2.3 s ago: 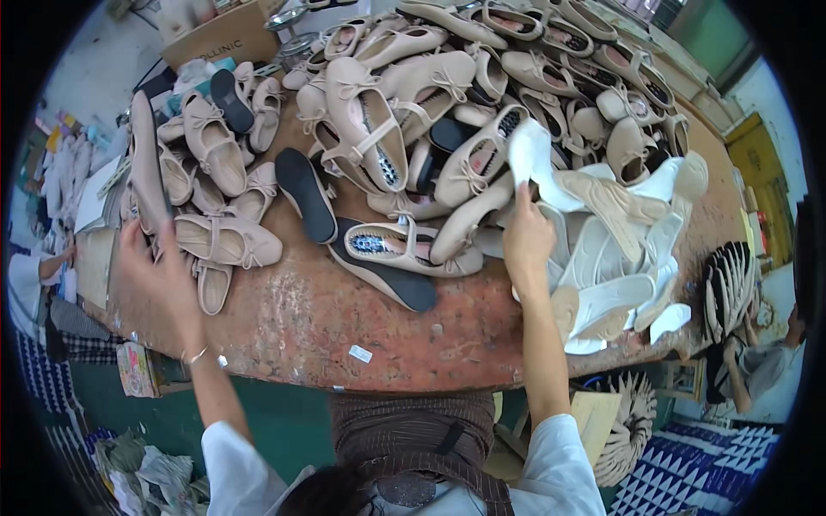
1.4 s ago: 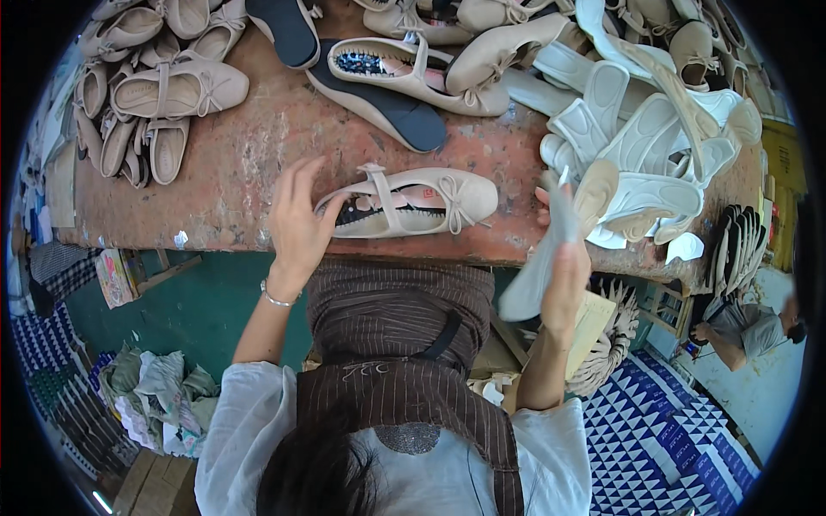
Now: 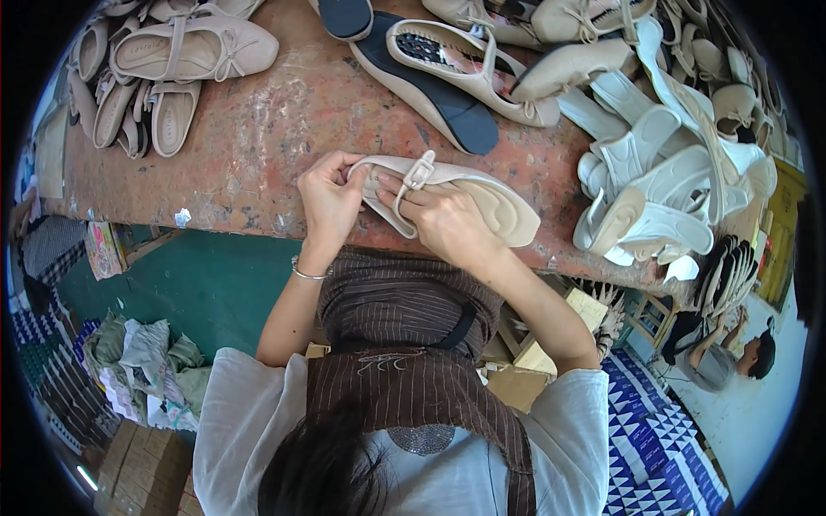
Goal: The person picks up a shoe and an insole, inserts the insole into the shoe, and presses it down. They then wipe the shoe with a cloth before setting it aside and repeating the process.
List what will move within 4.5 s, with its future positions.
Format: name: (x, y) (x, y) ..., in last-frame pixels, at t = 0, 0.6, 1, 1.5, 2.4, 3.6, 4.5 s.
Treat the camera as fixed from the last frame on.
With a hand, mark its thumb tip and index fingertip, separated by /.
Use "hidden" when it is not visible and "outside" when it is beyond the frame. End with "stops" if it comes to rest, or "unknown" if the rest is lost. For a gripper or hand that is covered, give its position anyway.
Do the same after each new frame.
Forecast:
beige strap shoe with bow: (441, 196) (489, 198) (487, 182) (490, 180) (469, 165) (229, 3) (229, 3)
beige strap shoe with bow: (471, 67) (471, 67) (471, 67) (471, 67) (471, 67) (479, 69) (309, 93)
beige and white insole: (462, 203) (485, 216) hidden hidden hidden hidden hidden
left hand: (365, 166)/(364, 162) (459, 278)/(447, 272) (448, 277)/(459, 246) (453, 272)/(463, 241) (458, 265)/(467, 230) (435, 87)/(453, 29) (300, 148)/(258, 118)
right hand: (422, 218)/(401, 195) (515, 198)/(530, 184) (484, 197)/(492, 168) (483, 204)/(491, 177) (480, 180)/(481, 171) (707, 249)/(713, 244) (770, 160)/(769, 141)

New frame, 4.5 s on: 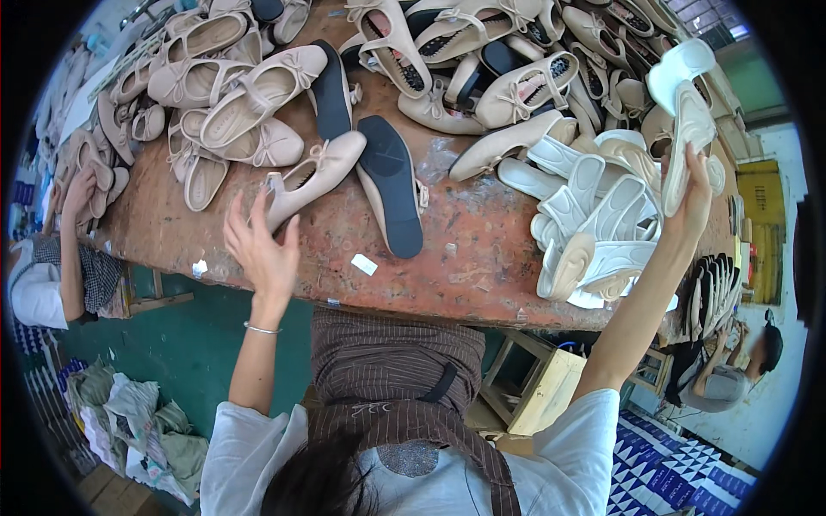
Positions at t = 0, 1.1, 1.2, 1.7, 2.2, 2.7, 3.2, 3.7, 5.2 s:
beige strap shoe with bow: (391, 184) (391, 184) (391, 184) (375, 210) (383, 272) (392, 272) (399, 275) (402, 267) (427, 240)
beige strap shoe with bow: (311, 179) (304, 196) stops
beige and white insole: (685, 148) (673, 285) (679, 296) (541, 292) (470, 293) (393, 272) (394, 274) (399, 267) (429, 233)
beige and white insole: (679, 70) (471, 75) (478, 62) (453, 96) stops
left hand: (303, 221)/(274, 193) (454, 97)/(441, 94) (459, 84)/(429, 75) (363, 258)/(372, 240) (335, 277)/(319, 257) (350, 269)/(327, 246) (340, 252)/(332, 251) (333, 253)/(326, 257) (414, 327)/(414, 298)
right hand: (690, 149)/(689, 134) (660, 313)/(668, 254) (667, 328)/(680, 282) (552, 277)/(538, 263) (464, 305)/(460, 278) (382, 278)/(378, 271) (383, 289)/(364, 270) (407, 286)/(399, 268) (417, 257)/(420, 228)

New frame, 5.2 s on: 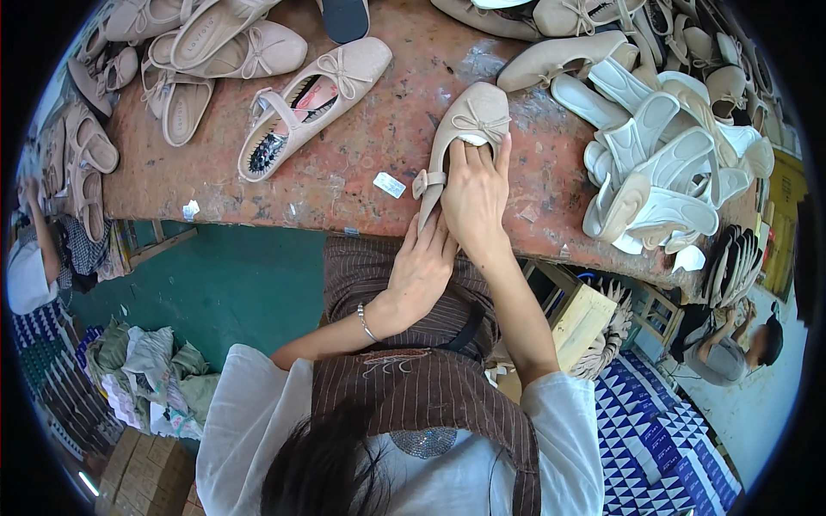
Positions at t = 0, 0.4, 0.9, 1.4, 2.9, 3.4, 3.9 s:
beige strap shoe with bow: (462, 155) (462, 155) (401, 101) hidden hidden hidden hidden
beige strap shoe with bow: outside outside outside outside (405, 191) (411, 212) (411, 212)
beige and white insole: (470, 148) (443, 130) (394, 100) hidden hidden hidden hidden
beige and white insole: (501, 4) (501, 4) (501, 4) outside outside (361, 76) (407, 173)
left hand: (446, 256)/(447, 223) (446, 256)/(449, 223) (383, 192)/(373, 177) outside (384, 211)/(383, 198) (364, 156)/(366, 117) (442, 237)/(434, 215)
right hand: (454, 175)/(458, 142) (451, 163)/(457, 150) (540, 61)/(535, 56) outside/(609, 3) outside (421, 130)/(429, 122) (452, 226)/(490, 149)

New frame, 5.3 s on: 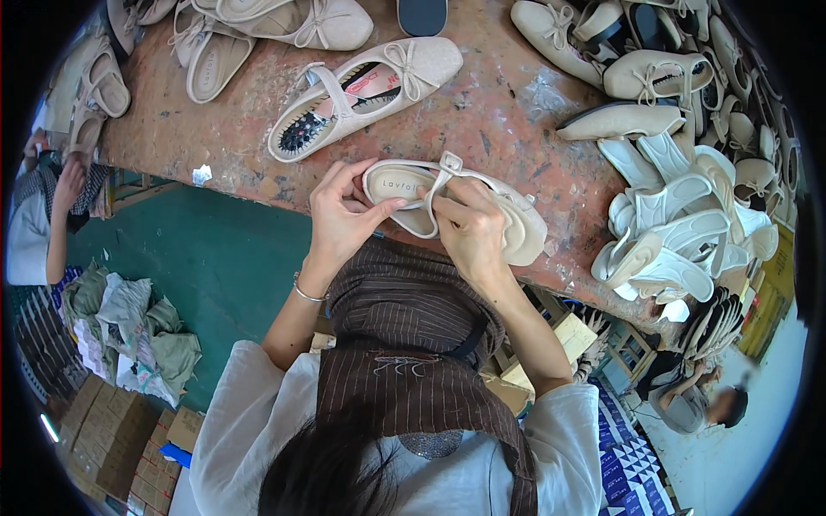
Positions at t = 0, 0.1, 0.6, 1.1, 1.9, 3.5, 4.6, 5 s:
beige strap shoe with bow: (448, 200) (446, 200) (450, 204) (479, 209) (507, 186) (494, 173) hidden hidden
beige and white insole: (452, 206) (451, 206) (466, 212) (472, 214) (496, 202) hidden hidden hidden
beige and white insole: (634, 259) (634, 259) (634, 259) (634, 259) (634, 259) (634, 259) (603, 225) (684, 167)
left hand: (401, 203)/(378, 161) (400, 196)/(379, 162) (380, 170)/(376, 169) (406, 222)/(399, 222) (463, 281)/(471, 248) (460, 272)/(469, 243) (604, 235)/(590, 206) (665, 168)/(668, 137)
right hand: (432, 207)/(428, 198) (433, 209)/(427, 199) (433, 230)/(393, 198) (523, 191)/(541, 166) (493, 222)/(497, 180) (481, 179)/(485, 177) (589, 258)/(610, 242) (585, 275)/(617, 256)

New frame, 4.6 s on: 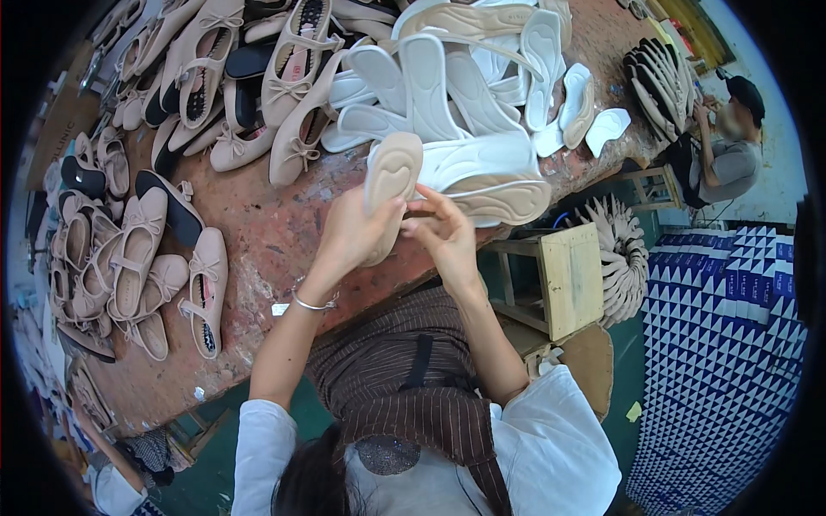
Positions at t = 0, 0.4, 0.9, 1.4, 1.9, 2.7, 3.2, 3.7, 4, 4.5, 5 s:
beige strap shoe with bow: (206, 290) (206, 290) (206, 290) (244, 285) (287, 302) (294, 297) (297, 289) (267, 268) (276, 261) (279, 257) (283, 255)
beige and white insole: (390, 191) (345, 89) (349, 155) (338, 228) stops
beige and white insole: hidden (449, 202) (609, 176) (375, 231) (312, 292) (296, 298) (293, 291) (276, 309) (268, 277) (264, 261) hidden
left hand: (397, 196)/(382, 187) (352, 105)/(335, 85) (398, 203)/(395, 172) (252, 319)/(251, 311) (269, 336)/(241, 331) (264, 321)/(256, 320) (256, 327)/(259, 329) (347, 321)/(316, 300) (351, 318)/(328, 298) (349, 322)/(328, 302) (347, 309)/(316, 294)
right hand: (418, 220)/(426, 186) (471, 218)/(465, 178) (631, 177)/(632, 143) (376, 239)/(352, 210) (318, 305)/(300, 301) (295, 314)/(278, 313) (298, 308)/(283, 300) (290, 307)/(273, 293) (276, 279)/(257, 266) (281, 288)/(259, 271) (281, 268)/(282, 260)

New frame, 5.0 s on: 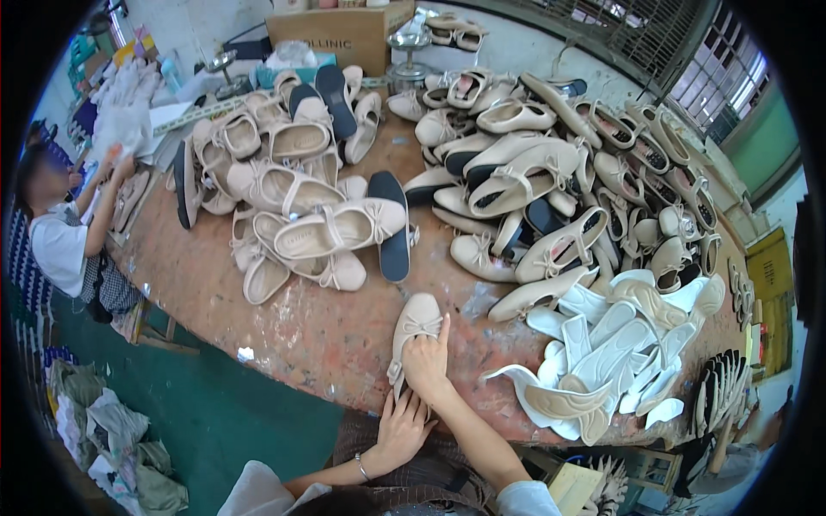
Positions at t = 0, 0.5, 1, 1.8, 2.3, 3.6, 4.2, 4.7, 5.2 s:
beige strap shoe with bow: (413, 342) (231, 108) (208, 139) (208, 139) (208, 139) (208, 139) hidden hidden hidden
beige strap shoe with bow: (392, 226) (392, 226) (387, 214) (394, 362) (394, 362) (411, 391) (409, 386) stops
beige and white insole: (520, 383) (520, 383) (523, 353) (474, 361) (439, 293) (547, 379) stops
beige and white insole: (565, 401) (567, 399) (571, 387) (521, 392) (515, 380) (492, 398) (447, 399) (415, 393) (418, 395)
left hand: (433, 420)/(423, 393) (252, 196)/(247, 193) (387, 253)/(379, 219) (472, 352)/(482, 339) (432, 278)/(436, 286) (366, 400)/(357, 380) (373, 394)/(351, 354) (379, 393)/(359, 357) (371, 375)/(363, 360)
right hand: (412, 353)/(415, 347) (545, 418)/(560, 393) (530, 390)/(552, 360) (482, 398)/(508, 362) (537, 373)/(538, 369) (482, 406)/(484, 380) (438, 413)/(432, 401) (405, 395)/(400, 386) (400, 401)/(388, 386)

